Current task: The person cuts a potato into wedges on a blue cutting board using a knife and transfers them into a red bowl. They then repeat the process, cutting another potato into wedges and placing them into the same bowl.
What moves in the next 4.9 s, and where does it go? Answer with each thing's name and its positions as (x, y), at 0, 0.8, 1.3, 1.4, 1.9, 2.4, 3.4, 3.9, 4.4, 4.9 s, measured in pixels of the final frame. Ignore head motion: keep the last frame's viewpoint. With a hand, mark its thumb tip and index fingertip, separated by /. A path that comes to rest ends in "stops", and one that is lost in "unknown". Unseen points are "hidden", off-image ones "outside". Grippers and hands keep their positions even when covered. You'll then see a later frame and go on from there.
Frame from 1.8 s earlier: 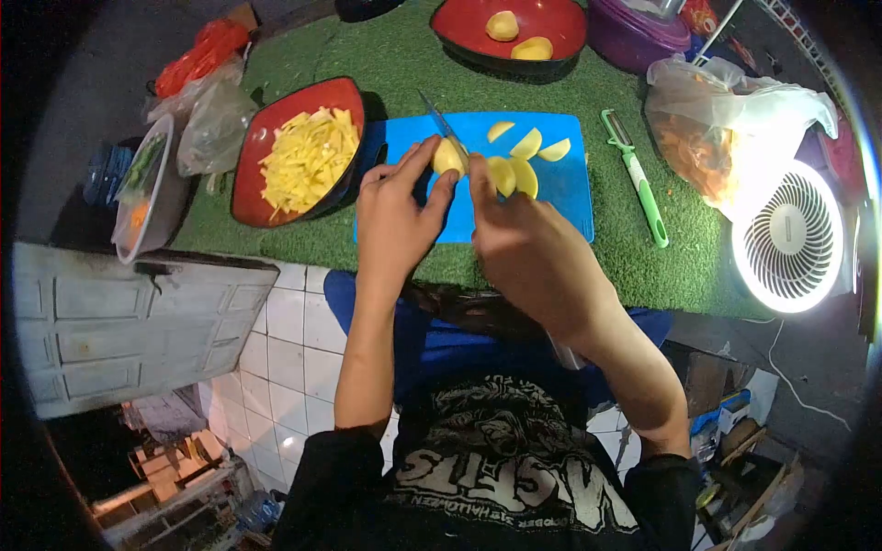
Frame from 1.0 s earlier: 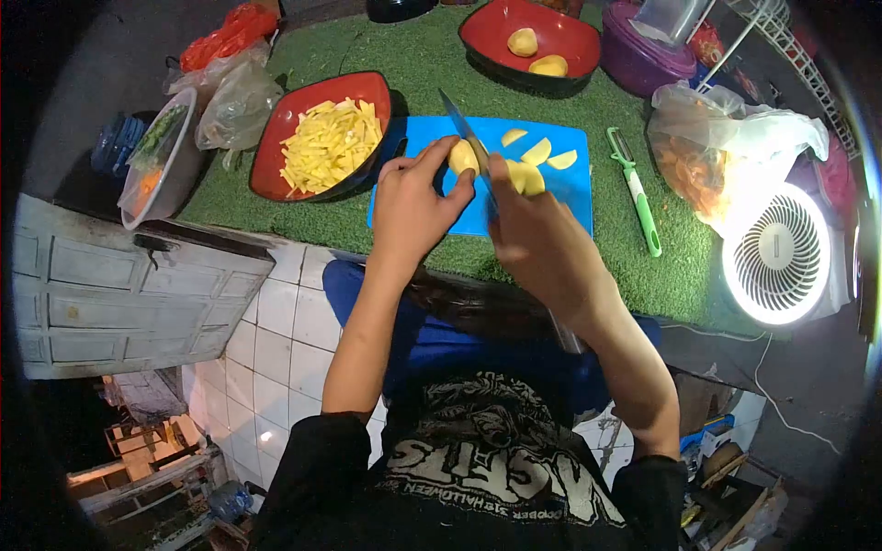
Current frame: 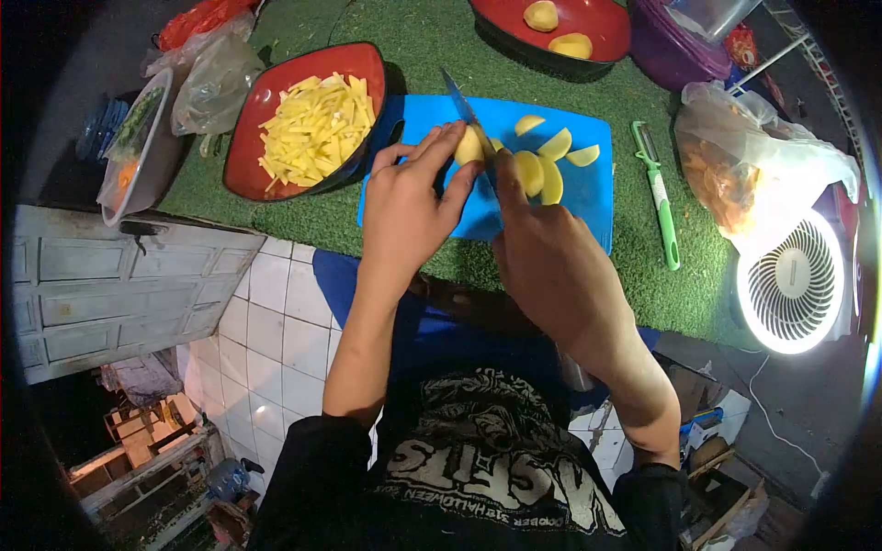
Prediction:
large kitchen knife: (478, 135) (493, 154) (538, 243) (560, 243) (507, 155) (499, 144) (497, 146) (475, 141) (508, 145) (478, 145)
left hand: (470, 170)/(463, 125) (481, 169)/(465, 128) (483, 175)/(463, 136) (482, 174)/(461, 135) (480, 176)/(462, 143) stops
right hand: (506, 239)/(511, 164) (519, 244)/(525, 168) (581, 340)/(585, 248) (593, 355)/(595, 260) (541, 272)/(554, 169) (529, 255)/(535, 161) (539, 256)/(545, 156) (524, 235)/(511, 155) (565, 249)/(549, 151) (527, 242)/(519, 149)

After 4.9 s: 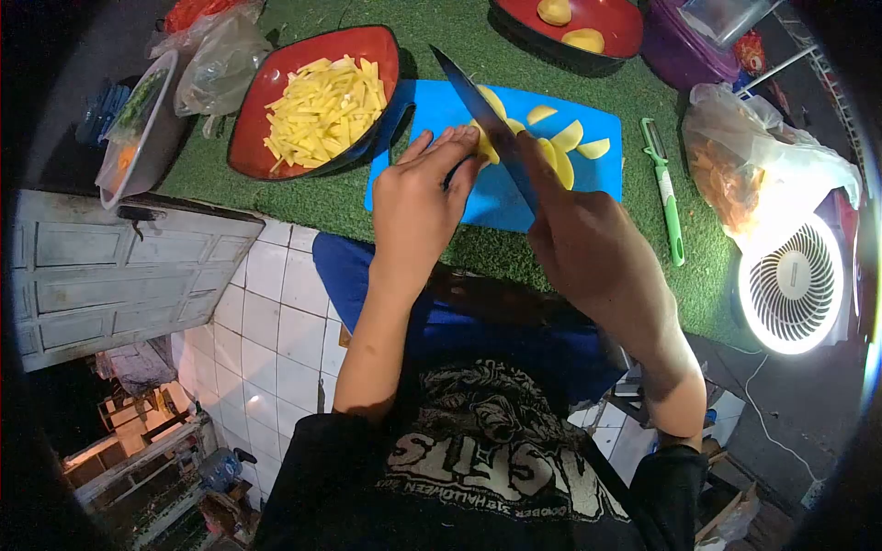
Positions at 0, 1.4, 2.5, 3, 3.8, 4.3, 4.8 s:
large kitchen knife: (493, 129) (485, 137) (572, 173) (605, 207) (606, 225) (512, 196) (480, 171)
potato wedge: hidden hidden hidden hidden (474, 195) (454, 176) (458, 172)
left hand: (467, 158)/(470, 132) (467, 159)/(470, 138) (512, 175)/(550, 119) (529, 182)/(571, 159) (443, 205)/(469, 187) (454, 205)/(449, 166) (460, 192)/(442, 162)
right hand: (539, 229)/(535, 136) (534, 242)/(524, 158) (590, 265)/(650, 161) (626, 282)/(674, 191) (649, 334)/(695, 245) (545, 315)/(556, 219) (528, 301)/(527, 191)

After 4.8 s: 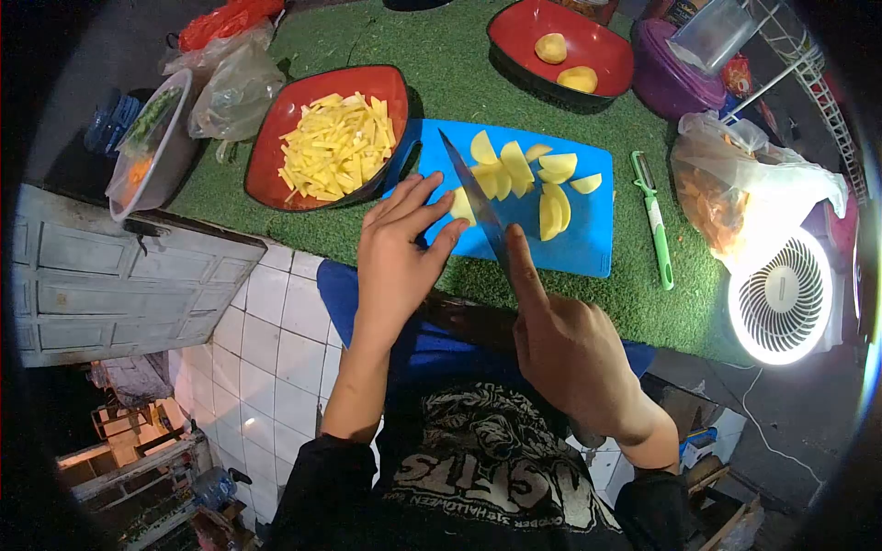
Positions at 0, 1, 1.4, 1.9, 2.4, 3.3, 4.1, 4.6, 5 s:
large kitchen knife: (482, 209) (466, 188) (452, 175) (517, 177) (565, 198) (580, 205) (587, 213) (573, 217) (532, 208)
potato wedge: (484, 147) (484, 147) (484, 147) (484, 147) (484, 147) (484, 147) (484, 147) (465, 148) (462, 151)
left hand: (463, 227)/(447, 199) (460, 225)/(450, 198) (456, 226)/(448, 198) (435, 225)/(457, 185) (434, 233)/(469, 217) (337, 133)/(345, 97) (492, 217)/(486, 175) (488, 208)/(485, 180) (484, 215)/(482, 184)
right hand: (525, 326)/(524, 227) (502, 286)/(507, 200) (485, 266)/(486, 187) (548, 279)/(552, 185) (596, 289)/(596, 214) (602, 292)/(614, 214) (605, 301)/(624, 221) (596, 304)/(610, 225) (558, 311)/(571, 219)

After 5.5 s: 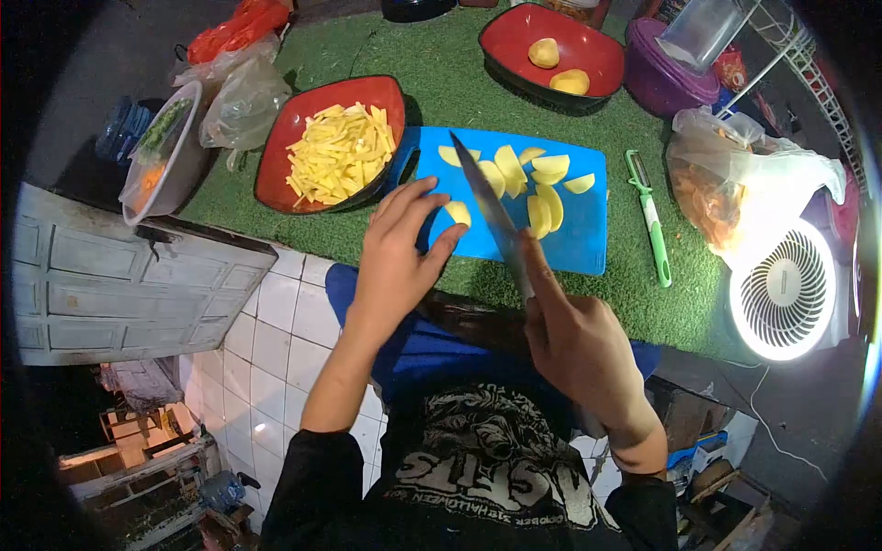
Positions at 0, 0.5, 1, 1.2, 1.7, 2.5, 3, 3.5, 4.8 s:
large kitchen knife: (495, 216) (467, 208) (463, 208) (454, 199) (449, 195) (480, 141) (349, 164) (357, 120) (548, 90)
right hand: (528, 326)/(534, 230) (521, 314)/(504, 233) (520, 317)/(506, 232) (504, 297)/(493, 219) (499, 290)/(479, 213) (541, 257)/(522, 156) (380, 224)/(348, 177) (407, 187)/(381, 147) (596, 195)/(588, 123)

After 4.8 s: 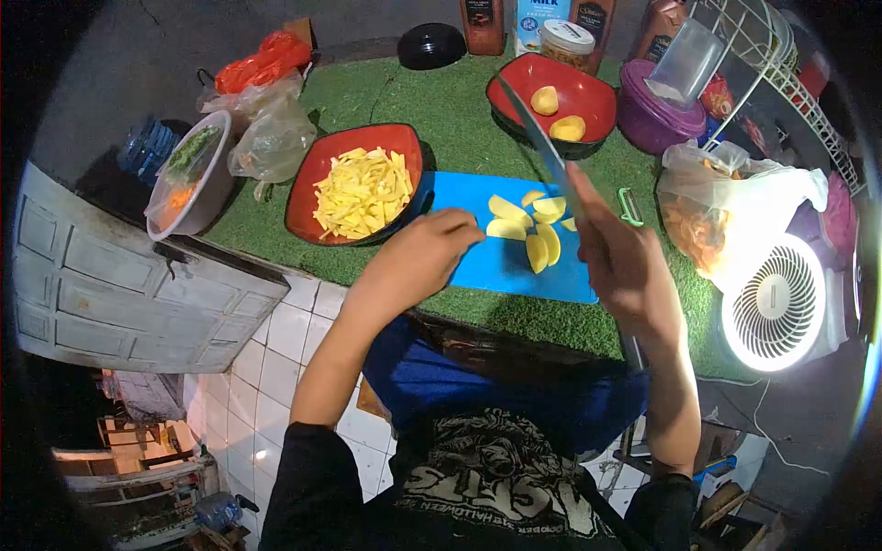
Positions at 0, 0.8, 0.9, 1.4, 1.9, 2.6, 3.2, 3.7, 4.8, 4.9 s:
large kitchen knife: (542, 142) (466, 219) (460, 215) (457, 218) (455, 201) (451, 210) (454, 219) (454, 220) (446, 206) (444, 207)
left hand: (464, 257)/(480, 235) (461, 246)/(445, 219) (462, 244)/(445, 217) (461, 246)/(445, 219) (456, 245)/(445, 218) (450, 247)/(444, 216) (453, 247)/(445, 226) (451, 246)/(447, 228) (444, 247)/(442, 227) (443, 248)/(443, 228)
right hand: (583, 231)/(576, 169) (512, 309)/(503, 235) (508, 298)/(493, 227) (504, 292)/(488, 223) (494, 278)/(489, 212) (486, 283)/(480, 230) (490, 287)/(485, 243) (492, 287)/(488, 259) (481, 282)/(469, 234) (477, 277)/(467, 219)

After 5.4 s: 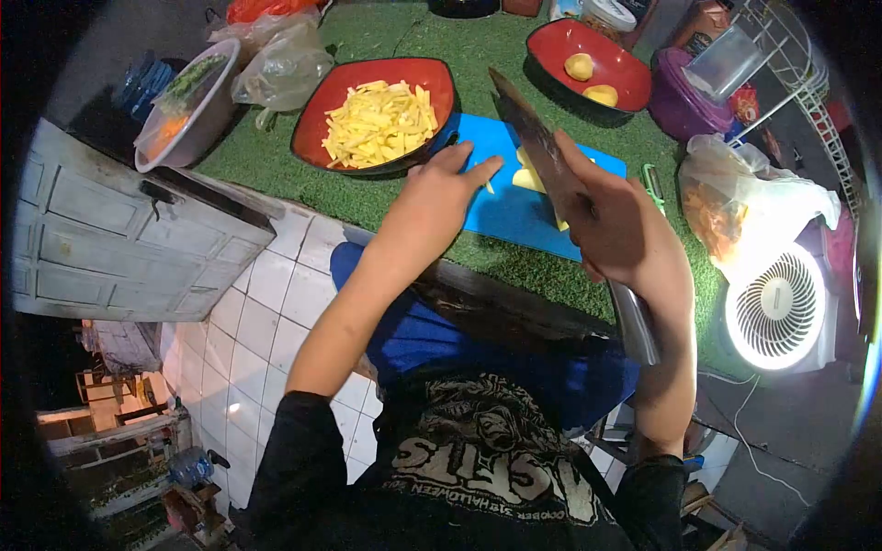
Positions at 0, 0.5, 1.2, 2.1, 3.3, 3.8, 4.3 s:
large kitchen knife: (542, 152) (585, 160) (506, 134) (388, 90) (523, 62) (653, 115) (610, 152)
potato wedge: (533, 159) (533, 159) (533, 159) (533, 159) (533, 159) (513, 171) (490, 187)
left hand: (466, 182)/(484, 159) (470, 193)/(488, 177) (348, 111)/(353, 95) (360, 127)/(383, 89) (334, 73)/(348, 50) (528, 159)/(556, 139) (465, 183)/(507, 151)
right hand: (573, 212)/(560, 142) (612, 245)/(605, 167) (554, 208)/(536, 136) (427, 166)/(409, 128) (567, 153)/(552, 108) (666, 185)/(674, 133) (626, 245)/(644, 171)

